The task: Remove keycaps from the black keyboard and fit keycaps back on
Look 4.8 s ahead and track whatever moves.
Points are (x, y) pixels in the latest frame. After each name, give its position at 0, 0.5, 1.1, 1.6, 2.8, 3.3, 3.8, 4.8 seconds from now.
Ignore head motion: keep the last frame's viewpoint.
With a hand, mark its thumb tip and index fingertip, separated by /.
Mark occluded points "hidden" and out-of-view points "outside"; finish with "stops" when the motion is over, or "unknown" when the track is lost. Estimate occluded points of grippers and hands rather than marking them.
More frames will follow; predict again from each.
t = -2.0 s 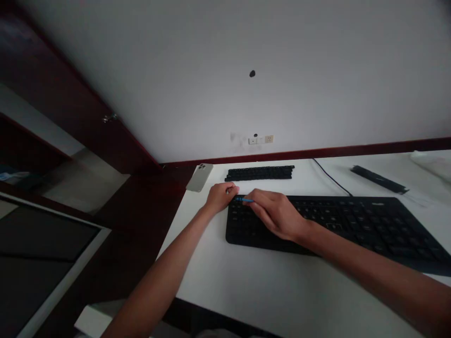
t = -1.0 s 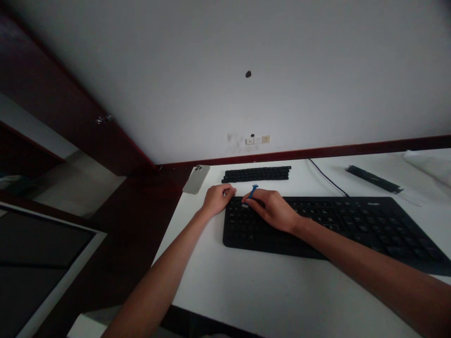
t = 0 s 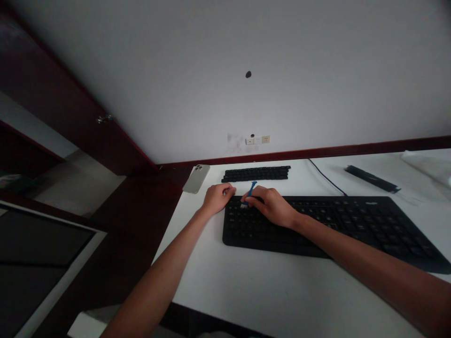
small blue cleaning brush: (250, 192) (251, 192) (252, 189) (253, 189) (372, 185) outside stops
black keycap puller tool: (372, 179) (372, 179) (372, 179) (372, 179) (372, 179) (372, 179) (354, 178) (251, 212)
right hand: (247, 197)/(241, 201) (247, 197)/(242, 200) (248, 194)/(244, 198) (248, 194)/(245, 198) (366, 193)/(362, 181) (427, 205)/(438, 205) (368, 177)/(367, 174) (256, 201)/(258, 192)

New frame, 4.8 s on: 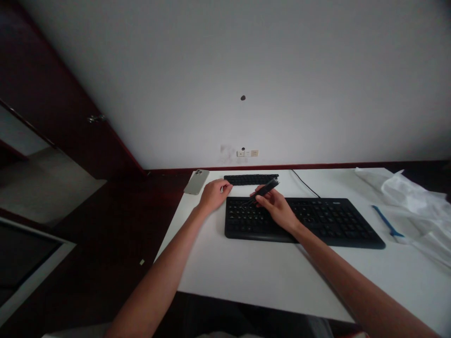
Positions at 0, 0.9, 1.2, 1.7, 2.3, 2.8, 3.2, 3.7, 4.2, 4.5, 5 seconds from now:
black keycap puller tool: (266, 189) (267, 188) (266, 188) (268, 187) (257, 197) (256, 201) (254, 200) (256, 201) (255, 202) (252, 200) (246, 193)
left hand: (232, 185)/(231, 189) (246, 203)/(239, 212) (245, 201)/(243, 209) (242, 208)/(238, 196) (244, 240)/(239, 203) (244, 239)/(238, 201) (244, 236)/(237, 201) (243, 240)/(236, 201) (243, 240)/(237, 202) (242, 235)/(233, 201) (234, 224)/(234, 200)
right hand: (256, 196)/(256, 191) (255, 197)/(255, 192) (255, 196)/(254, 192) (254, 198)/(255, 195) (247, 208)/(245, 206) (245, 213)/(242, 212) (245, 213)/(242, 211) (248, 212)/(244, 209) (247, 214)/(243, 210) (244, 213)/(243, 209) (237, 206)/(238, 203)

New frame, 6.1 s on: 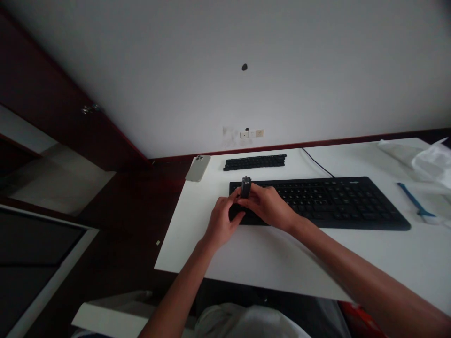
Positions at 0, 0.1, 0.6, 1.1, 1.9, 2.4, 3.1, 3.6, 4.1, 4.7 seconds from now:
black keycap puller tool: (245, 189) (245, 191) (247, 194) (248, 203) (253, 191) (257, 182) (252, 189) (248, 181) (248, 181) (233, 230)
right hand: (240, 201)/(239, 197) (240, 203)/(239, 200) (243, 205)/(241, 202) (244, 212)/(238, 206) (247, 203)/(244, 199) (248, 190)/(247, 189) (245, 201)/(242, 196) (240, 193)/(239, 189) (239, 195)/(239, 191) (241, 221)/(232, 221)

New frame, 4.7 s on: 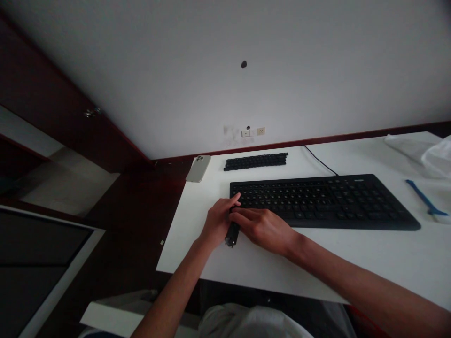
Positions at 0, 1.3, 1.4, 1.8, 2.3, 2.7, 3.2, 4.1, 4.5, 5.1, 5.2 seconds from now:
black keycap puller tool: (233, 231) (252, 180) (262, 175) (287, 166) (286, 167) (285, 167) (286, 169) (268, 183) (263, 186) (250, 192) (250, 195)
black keycap: hidden hidden hidden (225, 181) (228, 174) stops
left hand: (236, 212)/(242, 195) (234, 210)/(234, 191) (231, 208)/(231, 189) (225, 184)/(228, 171) (229, 177)/(231, 172) (229, 174)/(231, 172) (231, 175)/(233, 170) (253, 224)/(251, 192) (252, 225)/(248, 194) (240, 219)/(236, 227) (243, 221)/(239, 224)
right hand: (240, 223)/(232, 222) (245, 192)/(246, 188) (253, 187)/(255, 183) (275, 175)/(276, 173) (274, 176)/(275, 173) (274, 175)/(275, 173) (271, 178)/(270, 175) (258, 194)/(256, 187) (256, 197)/(252, 193) (249, 205)/(244, 203) (249, 206)/(244, 205)

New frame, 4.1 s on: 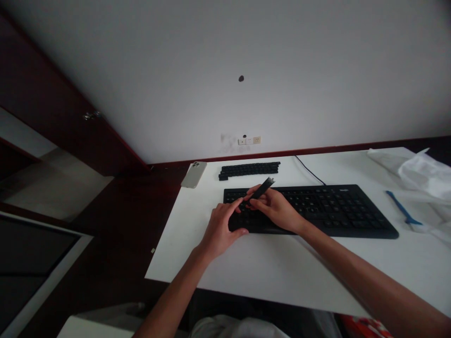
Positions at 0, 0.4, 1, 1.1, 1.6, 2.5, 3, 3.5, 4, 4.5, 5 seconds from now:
black keycap puller tool: (260, 191) (255, 193) (243, 199) (243, 201) (251, 200) (259, 189) (261, 185) (259, 188) (252, 195) (254, 197) (260, 197)
left hand: (245, 230)/(244, 198) (244, 231)/(241, 201) (233, 226)/(228, 233) (235, 227)/(231, 231) (243, 233)/(243, 215) (249, 232)/(245, 210) (252, 233)/(247, 212) (253, 233)/(247, 212) (237, 217)/(240, 211) (241, 220)/(242, 213) (247, 224)/(251, 217)
right hand: (250, 201)/(249, 194) (248, 204)/(244, 200) (241, 211)/(236, 209) (241, 212)/(236, 212) (246, 211)/(239, 212) (252, 199)/(249, 198) (253, 198)/(249, 195) (252, 199)/(249, 198) (249, 208)/(244, 208) (251, 210)/(244, 211) (254, 211)/(245, 209)

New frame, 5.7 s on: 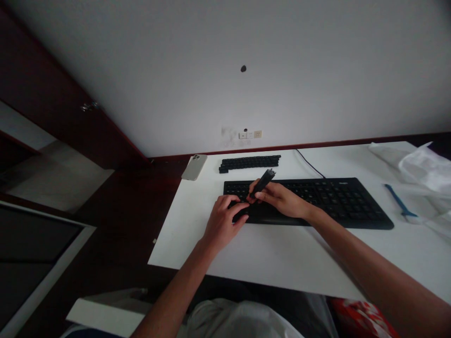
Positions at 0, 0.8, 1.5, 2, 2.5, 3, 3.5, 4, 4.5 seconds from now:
black keycap puller tool: (262, 183) (265, 176) (264, 178) (262, 179) (260, 188) (271, 185) (272, 174) stops
left hand: (246, 215)/(249, 205) (246, 207)/(248, 203) (256, 217)/(252, 204) (255, 217)/(256, 203) (253, 218)/(255, 208) (253, 217)/(256, 207) (252, 212)/(254, 202) (253, 208)/(254, 204) (254, 208)/(254, 204)
right hand: (256, 194)/(251, 193) (258, 187)/(256, 186) (257, 190)/(255, 189) (257, 193)/(253, 193) (256, 201)/(250, 202) (265, 198)/(258, 198) (265, 187)/(261, 185) stops

